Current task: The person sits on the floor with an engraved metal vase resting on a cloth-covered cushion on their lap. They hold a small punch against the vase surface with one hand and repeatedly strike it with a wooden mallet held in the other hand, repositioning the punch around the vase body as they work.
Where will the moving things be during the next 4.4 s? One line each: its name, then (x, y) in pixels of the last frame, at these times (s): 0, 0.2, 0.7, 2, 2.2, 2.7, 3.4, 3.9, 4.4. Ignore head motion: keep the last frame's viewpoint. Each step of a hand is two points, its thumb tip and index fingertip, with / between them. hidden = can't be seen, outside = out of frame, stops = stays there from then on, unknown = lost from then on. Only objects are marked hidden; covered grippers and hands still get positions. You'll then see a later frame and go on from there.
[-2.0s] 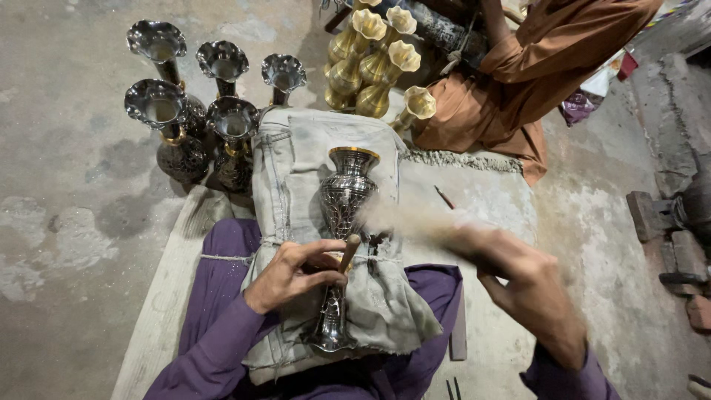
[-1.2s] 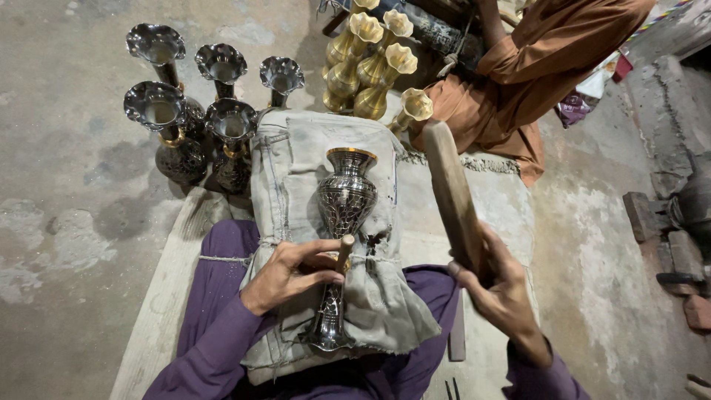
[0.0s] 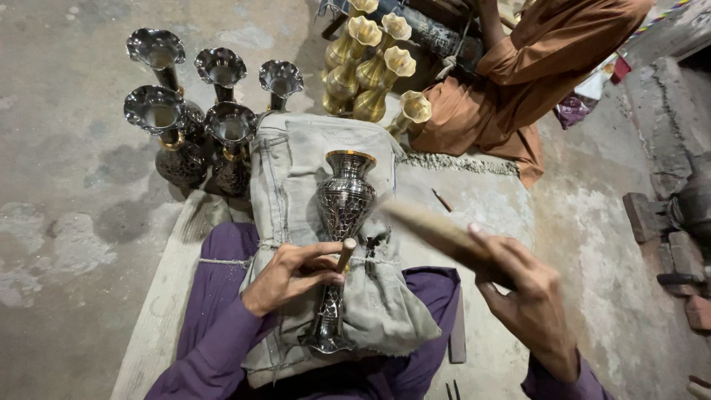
wooden mallet stick: (461, 244) (463, 257) (456, 261) (459, 261) (453, 254) (321, 325) (281, 356) (437, 278) (410, 224)
small punch: (344, 257) (343, 257) (339, 256) (335, 247) (333, 247) (277, 262) (263, 250) (308, 247) (316, 248)
left hand: (335, 277)/(347, 245) (334, 279)/(347, 246) (333, 278)/(345, 243) (327, 270)/(338, 235) (327, 269)/(337, 235) (301, 280)/(275, 249) (285, 262)/(264, 241) (318, 266)/(308, 232) (317, 267)/(315, 235)
right hand: (477, 277)/(470, 231) (481, 277)/(468, 236) (470, 283)/(460, 242) (467, 275)/(454, 239) (463, 282)/(452, 238) (341, 357)/(349, 325) (313, 349)/(303, 329) (380, 295)/(392, 284) (415, 265)/(432, 224)

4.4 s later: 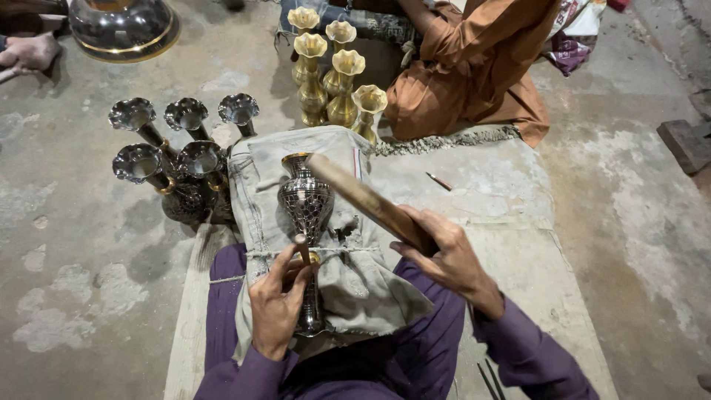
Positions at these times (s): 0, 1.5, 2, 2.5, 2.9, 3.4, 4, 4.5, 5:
wooden mallet stick: (378, 209) (413, 218) (401, 214) (390, 195) (410, 214) (401, 209) (402, 210) (389, 193) (378, 191)
right hand: (393, 247)/(397, 204) (437, 219)/(398, 192) (428, 223)/(395, 187) (422, 210)/(390, 179) (429, 213)/(392, 189) (427, 214)/(388, 182) (424, 209)/(383, 186) (428, 208)/(390, 174) (424, 214)/(389, 182)

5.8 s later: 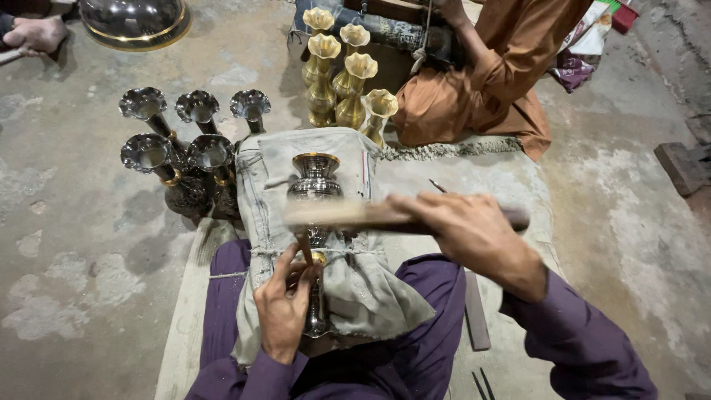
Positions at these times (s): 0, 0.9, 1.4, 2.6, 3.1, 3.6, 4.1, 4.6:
wooden mallet stick: (404, 217) (391, 219) (393, 213) (387, 209) (390, 211) (385, 209) (380, 202) (370, 210)
right hand: (433, 220)/(395, 187) (419, 217)/(389, 200) (417, 220)/(386, 191) (415, 210)/(383, 192) (420, 209)/(384, 197) (408, 209)/(377, 184) (397, 211)/(366, 188) (393, 212)/(344, 180)

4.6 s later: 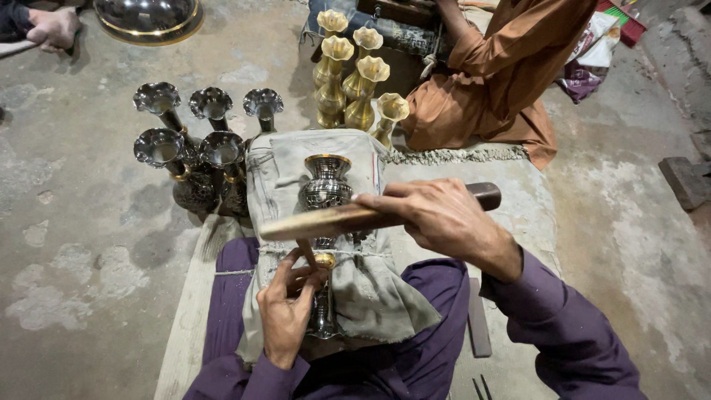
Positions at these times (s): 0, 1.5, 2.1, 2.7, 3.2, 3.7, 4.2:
wooden mallet stick: (380, 212) (401, 211) (383, 189) (413, 214) (415, 213) (389, 189) (407, 201)
right hand: (402, 215)/(355, 182) (425, 215)/(382, 188) (425, 215)/(395, 188) (428, 216)/(395, 192) (432, 221)/(408, 200) (425, 210)/(388, 178) (434, 214)/(390, 179)

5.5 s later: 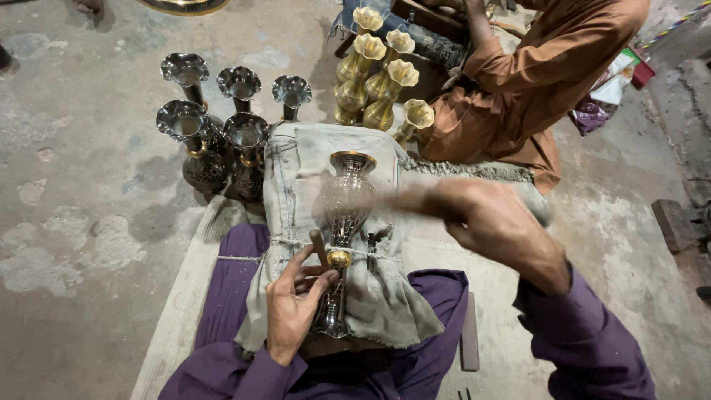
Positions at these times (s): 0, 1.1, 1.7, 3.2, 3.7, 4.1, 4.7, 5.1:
wooden mallet stick: (428, 202) (428, 201) (431, 213) (405, 190) (416, 200) (433, 219) (410, 180) (425, 215)
right hand: (450, 219)/(415, 176) (449, 219)/(415, 181) (458, 224)/(412, 187) (441, 215)/(402, 169) (440, 213)/(401, 183) (450, 224)/(416, 204) (448, 216)/(412, 174) (450, 225)/(411, 195)

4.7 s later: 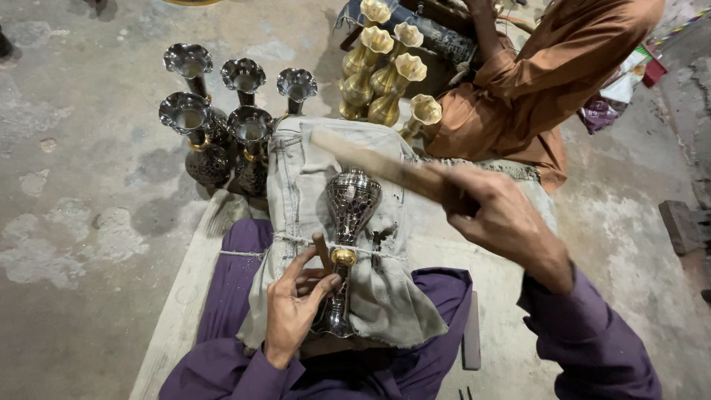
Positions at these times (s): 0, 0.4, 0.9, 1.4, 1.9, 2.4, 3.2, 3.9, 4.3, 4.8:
wooden mallet stick: (417, 178) (431, 214) (421, 185) (418, 187) (426, 211) (427, 219) (341, 291) (341, 287) (465, 283) (419, 248)
small punch: (323, 253) (324, 254) (323, 253) (324, 254) (323, 254) (324, 254) (276, 240) (287, 230) (325, 252) (356, 267)
left hand: (332, 278)/(320, 247) (333, 277)/(321, 247) (331, 279)/(320, 247) (332, 279)/(321, 247) (331, 278)/(318, 246) (330, 280)/(320, 248) (298, 263)/(271, 236) (304, 258)/(288, 232) (326, 280)/(328, 244) (341, 288)/(357, 258)
right hand: (454, 215)/(419, 171) (456, 224)/(417, 192) (447, 216)/(415, 173) (448, 213)/(418, 178) (454, 227)/(418, 188) (456, 237)/(417, 195) (350, 339)/(360, 306) (347, 327)/(352, 292) (391, 290)/(400, 286) (422, 284)/(435, 248)

